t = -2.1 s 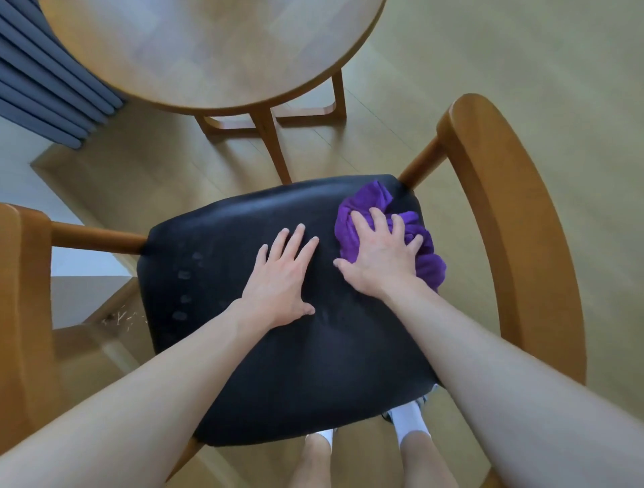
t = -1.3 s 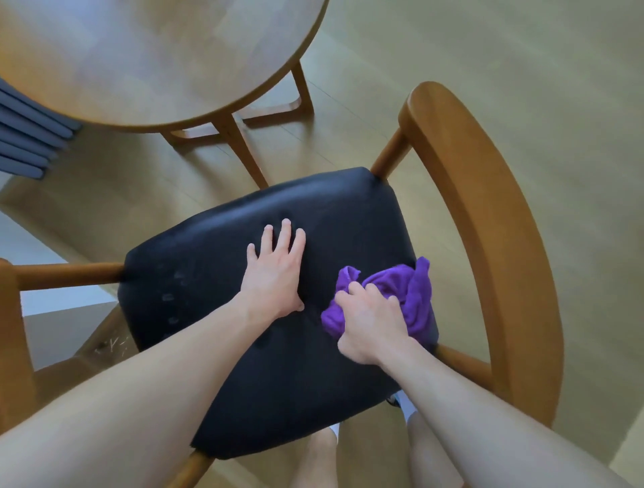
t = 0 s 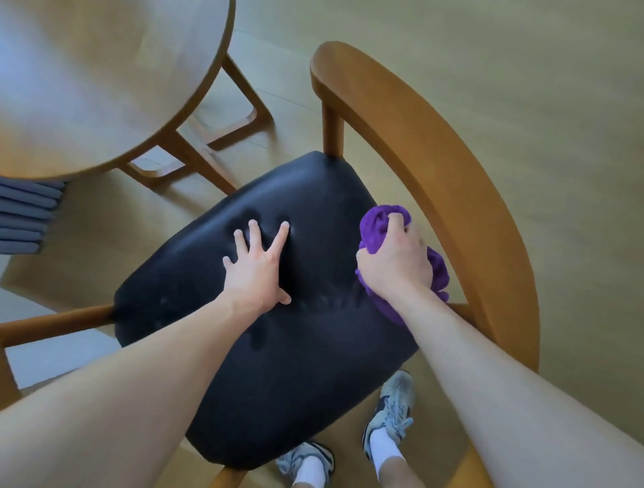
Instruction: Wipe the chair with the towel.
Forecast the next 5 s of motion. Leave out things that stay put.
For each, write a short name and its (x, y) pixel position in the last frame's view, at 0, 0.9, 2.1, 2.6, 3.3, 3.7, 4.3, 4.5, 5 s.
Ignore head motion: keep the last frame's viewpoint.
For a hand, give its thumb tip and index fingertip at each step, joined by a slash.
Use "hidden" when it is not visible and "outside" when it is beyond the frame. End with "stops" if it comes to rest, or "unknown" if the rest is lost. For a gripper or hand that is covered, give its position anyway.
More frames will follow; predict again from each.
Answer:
purple towel: (399, 260) (375, 297) (356, 352) (380, 336) (364, 348) (368, 367) (348, 356) (286, 368) (262, 361)
left hand: (288, 299)/(282, 219) (287, 295)/(280, 218) (293, 294)/(336, 234) (294, 295)/(345, 239) (295, 293)/(344, 239) (295, 296)/(345, 241) (249, 283)/(326, 249) (230, 284)/(305, 246) (233, 280)/(305, 242)
right hand: (360, 249)/(388, 220) (319, 293)/(333, 267) (352, 317)/(379, 304) (391, 303)/(420, 277) (317, 322)/(357, 300) (375, 339)/(405, 335) (319, 311)/(355, 301) (243, 334)/(262, 312) (212, 332)/(227, 315)

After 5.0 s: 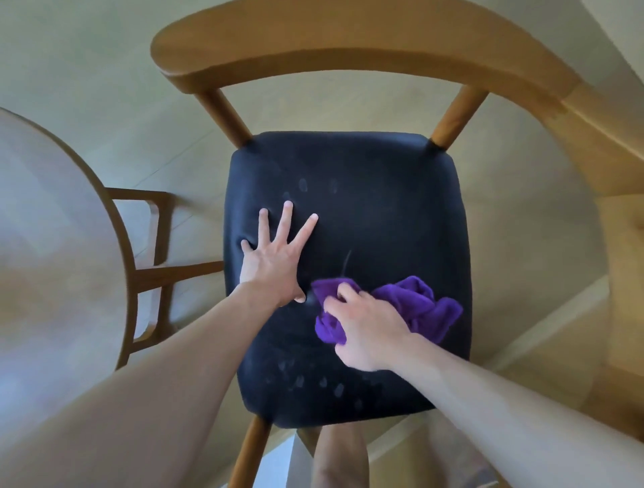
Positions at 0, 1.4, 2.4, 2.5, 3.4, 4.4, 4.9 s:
purple towel: (390, 310) (357, 274) (416, 291) (423, 280) (414, 242) (434, 215) (449, 287)
left hand: (303, 298)/(312, 210) (289, 366)/(280, 309) (403, 251)/(393, 281) (408, 232)/(382, 264) (375, 234)/(387, 180) (369, 249)/(391, 179) (372, 249)/(393, 178)
right hand: (340, 340)/(332, 318) (333, 263)/(342, 226) (427, 260)/(454, 252) (443, 249)/(468, 251) (414, 227)/(431, 197) (428, 179)/(452, 151) (405, 305)/(423, 273)

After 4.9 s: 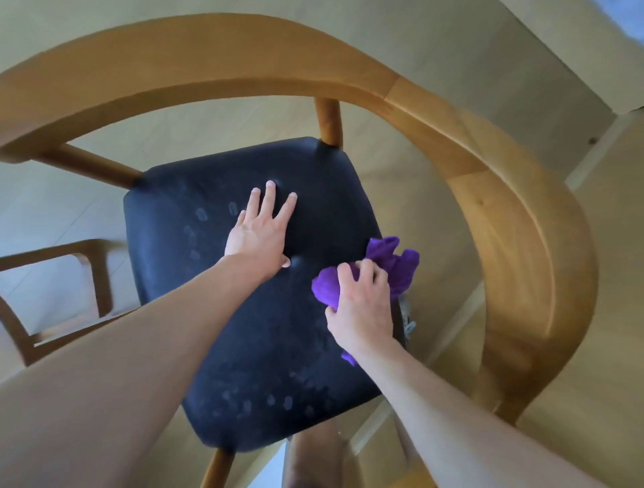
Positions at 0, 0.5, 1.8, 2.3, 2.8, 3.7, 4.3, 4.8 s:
purple towel: (367, 280) (354, 280) (300, 309) (358, 329) (297, 301) (316, 353) (280, 366) (227, 399)
left hand: (290, 260)/(290, 188) (294, 324)/(281, 246) (268, 368)/(246, 328) (330, 400)/(284, 383) (313, 422)/(270, 412) (348, 478)/outside (345, 483)/outside (342, 480)/outside
right hand: (331, 307)/(342, 272) (332, 286)/(365, 263) (305, 315)/(299, 277) (352, 337)/(339, 329) (311, 333)/(282, 313) (373, 377)/(352, 385) (313, 423)/(288, 427) (215, 409)/(174, 413)

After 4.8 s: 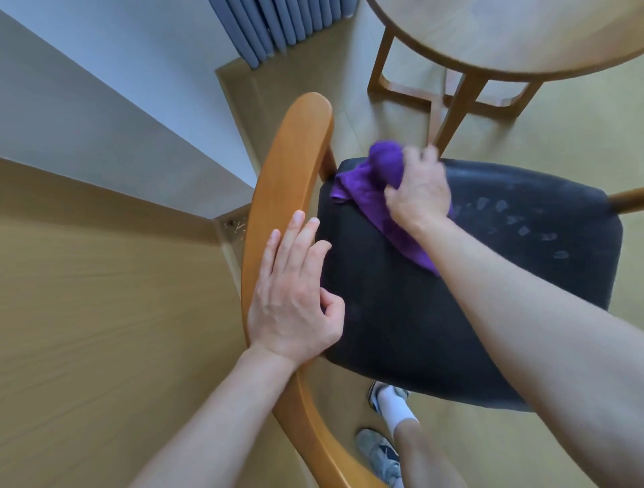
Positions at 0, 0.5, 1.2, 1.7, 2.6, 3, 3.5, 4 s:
purple towel: (387, 199) (361, 260) (379, 297) (379, 315) (440, 344) (458, 348) (517, 358) (555, 315)
left hand: (326, 287)/(326, 244) (315, 291)/(306, 240) (308, 359)/(286, 297) (337, 386)/(292, 335) outside/(472, 481) outside outside outside
right hand: (387, 187)/(405, 155) (363, 260)/(371, 241) (345, 340)/(322, 310) (351, 342)/(337, 310) (455, 396)/(418, 388) (470, 406)/(438, 402) (521, 428)/(497, 437) (615, 319)/(597, 349)

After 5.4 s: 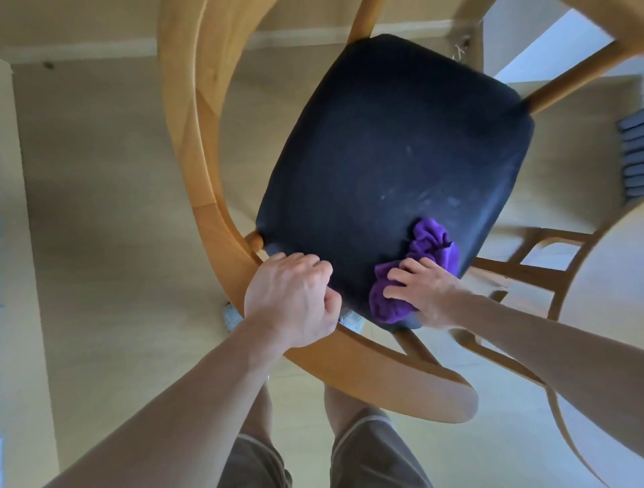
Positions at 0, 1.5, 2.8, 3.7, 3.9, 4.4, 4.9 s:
purple towel: (415, 268) (349, 258) (489, 229) (440, 154) (424, 187) (462, 197) (446, 254)
left hand: (329, 286)/(316, 295) (317, 280)/(316, 279) (324, 290)/(318, 294) (330, 299)/(326, 297) (328, 297)/(326, 293) (331, 302)/(327, 298) (327, 305)/(324, 295)
right hand: (409, 310)/(383, 293) (317, 304)/(308, 295) (495, 251)/(496, 215) (440, 153)/(436, 115) (395, 192)/(396, 161) (455, 193)/(472, 164) (450, 250)/(431, 228)

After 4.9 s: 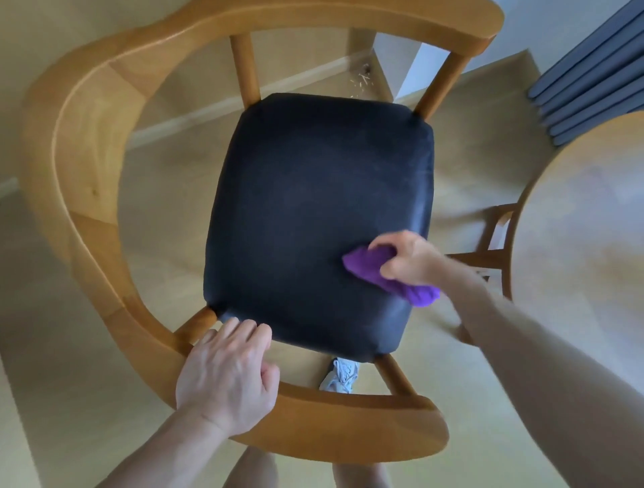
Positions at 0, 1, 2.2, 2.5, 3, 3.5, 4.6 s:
purple towel: (387, 274) (432, 229) (485, 402) (374, 441) (448, 424) (349, 434) (329, 435)
left hand: (270, 371)/(265, 361) (330, 310)/(335, 290) (292, 367)/(283, 378) (290, 367)/(282, 380) (292, 361)/(286, 376) (280, 367)/(286, 369) (276, 423)/(290, 381)
right hand: (387, 270)/(367, 253) (436, 233)/(437, 199) (495, 404)/(476, 353) (333, 463)/(375, 426) (402, 433)/(449, 409) (357, 426)/(384, 390) (302, 432)/(328, 379)

